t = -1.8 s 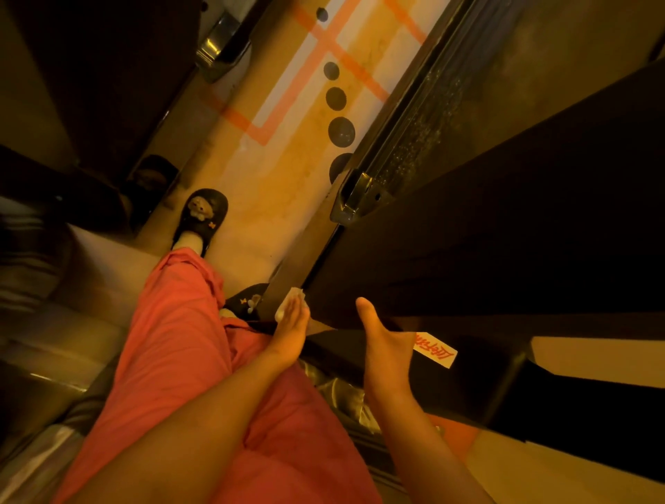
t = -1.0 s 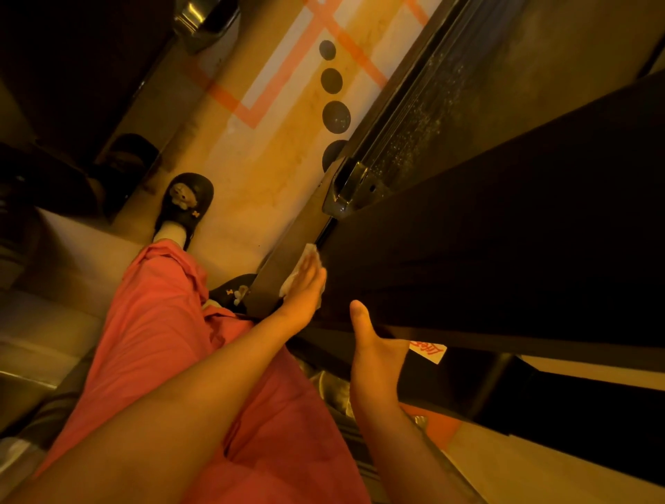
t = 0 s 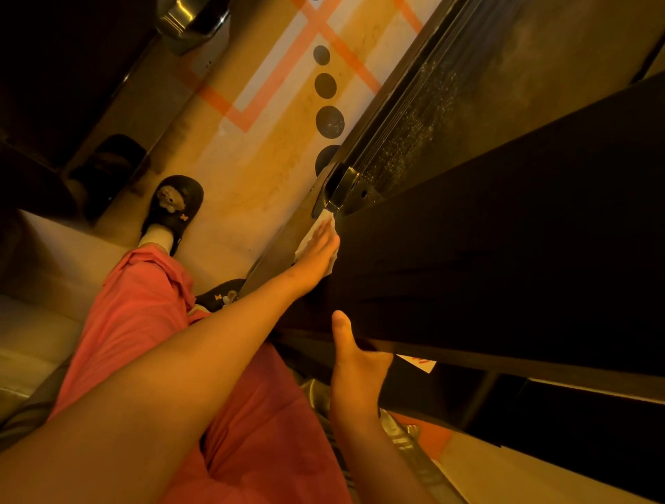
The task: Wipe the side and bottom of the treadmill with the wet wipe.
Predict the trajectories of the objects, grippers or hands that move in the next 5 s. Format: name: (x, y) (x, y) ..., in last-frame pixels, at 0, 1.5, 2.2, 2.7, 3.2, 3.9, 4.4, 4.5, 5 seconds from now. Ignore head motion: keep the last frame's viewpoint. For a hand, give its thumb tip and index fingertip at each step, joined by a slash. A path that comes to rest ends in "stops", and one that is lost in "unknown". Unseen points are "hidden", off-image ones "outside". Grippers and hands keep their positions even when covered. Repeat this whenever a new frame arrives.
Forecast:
white wet wipe: (316, 237) (360, 230) (338, 228) (358, 270) (448, 263) (423, 234) (411, 224) (408, 212) (367, 223)
left hand: (334, 237)/(328, 223) (377, 228)/(368, 209) (357, 227)/(348, 216) (373, 288)/(377, 251) (479, 298)/(490, 239) (451, 256)/(445, 201) (435, 230)/(437, 192) (430, 215)/(445, 185) (407, 200)/(401, 180)
right hand: (331, 312)/(351, 307) (370, 306)/(409, 295) (381, 306)/(392, 292) (369, 311)/(410, 283) (477, 304)/(637, 321) (463, 300)/(602, 335) (478, 307)/(603, 350) (476, 307)/(598, 352) (476, 312)/(612, 352)

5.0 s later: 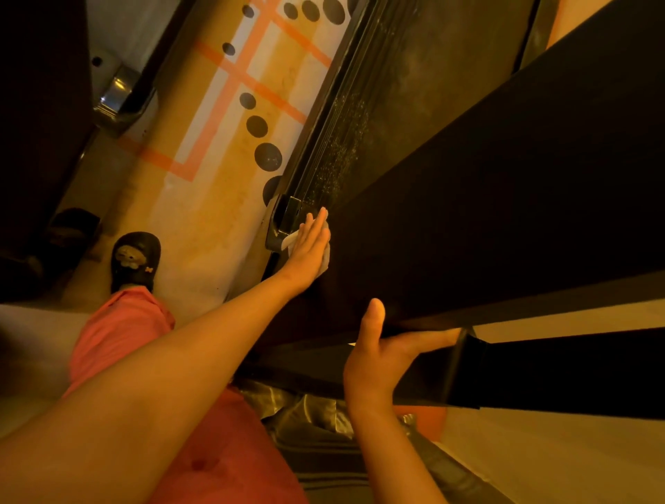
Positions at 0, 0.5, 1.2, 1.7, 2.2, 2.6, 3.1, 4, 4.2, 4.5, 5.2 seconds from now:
white wet wipe: (306, 247) (364, 230) (421, 250) (394, 208) (417, 189) (400, 179) (416, 189) (430, 182) (472, 191) outside (607, 100)
left hand: (330, 224)/(325, 208) (386, 254)/(383, 206) (466, 285)/(451, 219) (424, 220)/(407, 173) (458, 204)/(430, 157) (424, 182)/(413, 146) (449, 213)/(441, 164) (469, 221)/(449, 163) (509, 264)/(490, 181) outside (584, 227)/(643, 103)
right hand: (374, 298)/(459, 304) (381, 305)/(453, 296) (477, 259)/(604, 247) (451, 261)/(580, 265) (486, 255)/(588, 267) (493, 250)/(555, 268) (481, 255)/(546, 272) (490, 247)/(560, 271) (526, 269)/(560, 268) outside outside

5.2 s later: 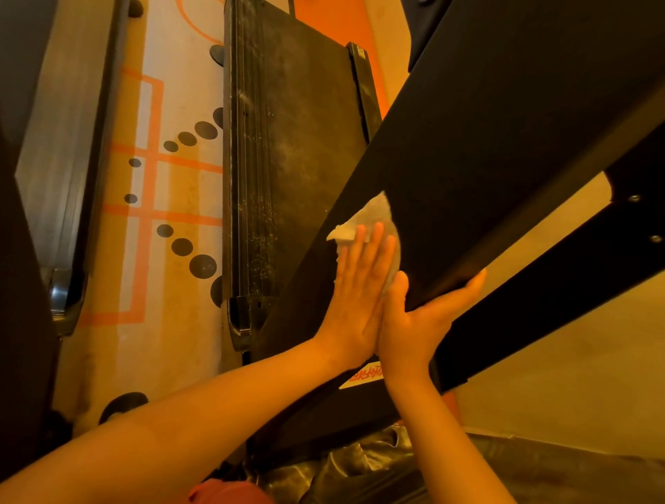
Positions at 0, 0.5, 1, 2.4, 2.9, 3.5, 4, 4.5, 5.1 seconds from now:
white wet wipe: (368, 231) (326, 241) (359, 225) (345, 228) (325, 238) (425, 192) (369, 184) (407, 194) (397, 188)
left hand: (393, 286)/(378, 233) (351, 259)/(332, 222) (380, 260)/(370, 213) (369, 255)/(354, 215) (356, 256)/(334, 221) (440, 238)/(443, 182) (395, 207)/(379, 161) (431, 239)/(425, 181) (423, 224)/(415, 171)
right hand: (402, 266)/(474, 263) (400, 267)/(479, 259) (403, 266)/(479, 259) (402, 271)/(474, 263) (401, 270)/(473, 264) (453, 243)/(544, 213) (487, 218)/(563, 194) (481, 221)/(557, 199) (474, 222)/(550, 211)

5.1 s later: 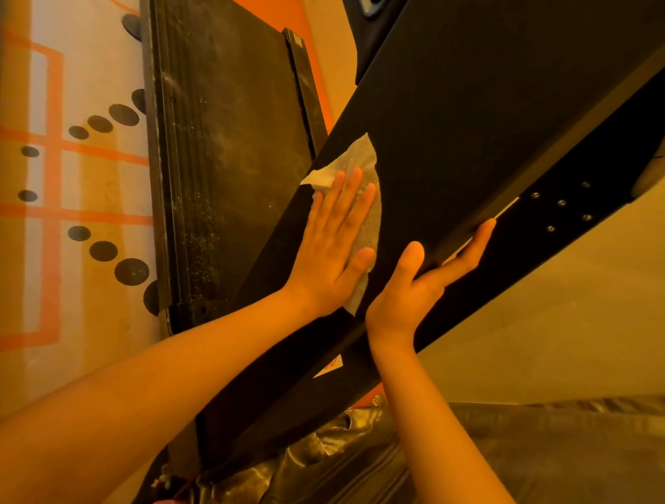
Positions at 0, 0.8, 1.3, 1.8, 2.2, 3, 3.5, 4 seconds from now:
white wet wipe: (349, 200) (317, 208) (312, 225) (361, 199) (411, 176) (424, 86) (437, 90) (475, 101)
left hand: (376, 235)/(365, 181) (345, 236)/(328, 188) (342, 253)/(322, 206) (389, 239)/(372, 180) (433, 225)/(424, 150) (458, 131)/(439, 60) (468, 144)/(463, 74) (476, 175)/(525, 86)
right hand: (422, 236)/(482, 223) (419, 237)/(477, 217) (423, 237)/(484, 220) (429, 243)/(489, 221) (440, 250)/(481, 227) (494, 197)/(542, 174) (465, 196)/(544, 175) (472, 198)/(540, 172)

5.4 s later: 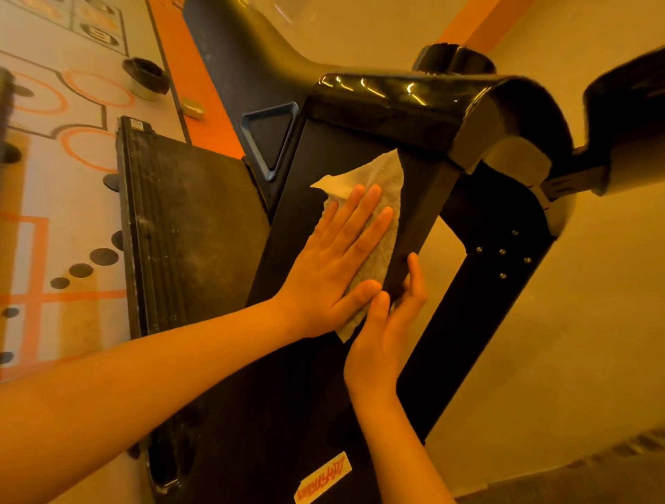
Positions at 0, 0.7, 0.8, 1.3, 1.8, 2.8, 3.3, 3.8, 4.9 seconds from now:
white wet wipe: (365, 218) (388, 192) (382, 192) (298, 185) (298, 172) (413, 255) (552, 280) (608, 151) (553, 61)
left hand: (387, 268)/(383, 199) (401, 226)/(411, 166) (394, 220)/(401, 161) (327, 201)/(308, 155) (325, 179)/(309, 134) (411, 259)/(415, 211) (565, 262)/(577, 221) outside (592, 21)/(602, 43)
right hand: (380, 289)/(403, 258) (390, 247)/(427, 211) (387, 245)/(423, 210) (388, 248)/(423, 212) (385, 249)/(422, 212) (427, 273)/(420, 286) (618, 245)/(584, 245) outside (595, 14)/(598, 23)

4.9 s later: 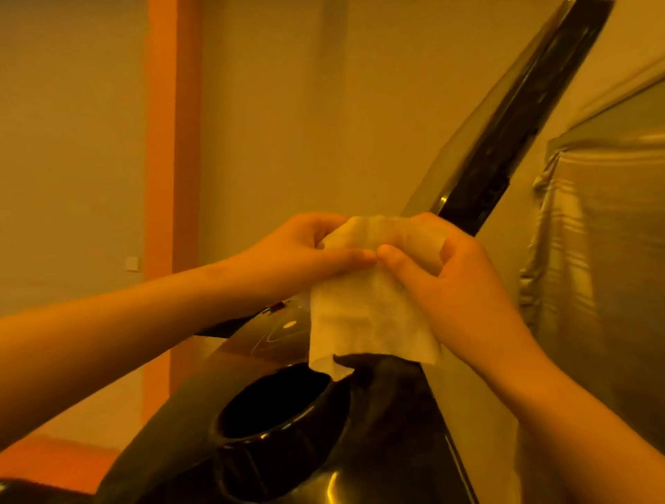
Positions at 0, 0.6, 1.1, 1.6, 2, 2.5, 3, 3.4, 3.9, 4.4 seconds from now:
white wet wipe: (372, 296) (329, 330) (226, 441) outside outside outside outside outside outside outside
left hand: (380, 253)/(387, 247) (331, 303)/(359, 302) (229, 403)/(247, 387) outside/(107, 499) outside/(67, 503) outside outside outside outside outside
right hand: (371, 241)/(378, 244) (341, 286)/(336, 289) (255, 404)/(236, 395) outside outside outside outside outside outside outside

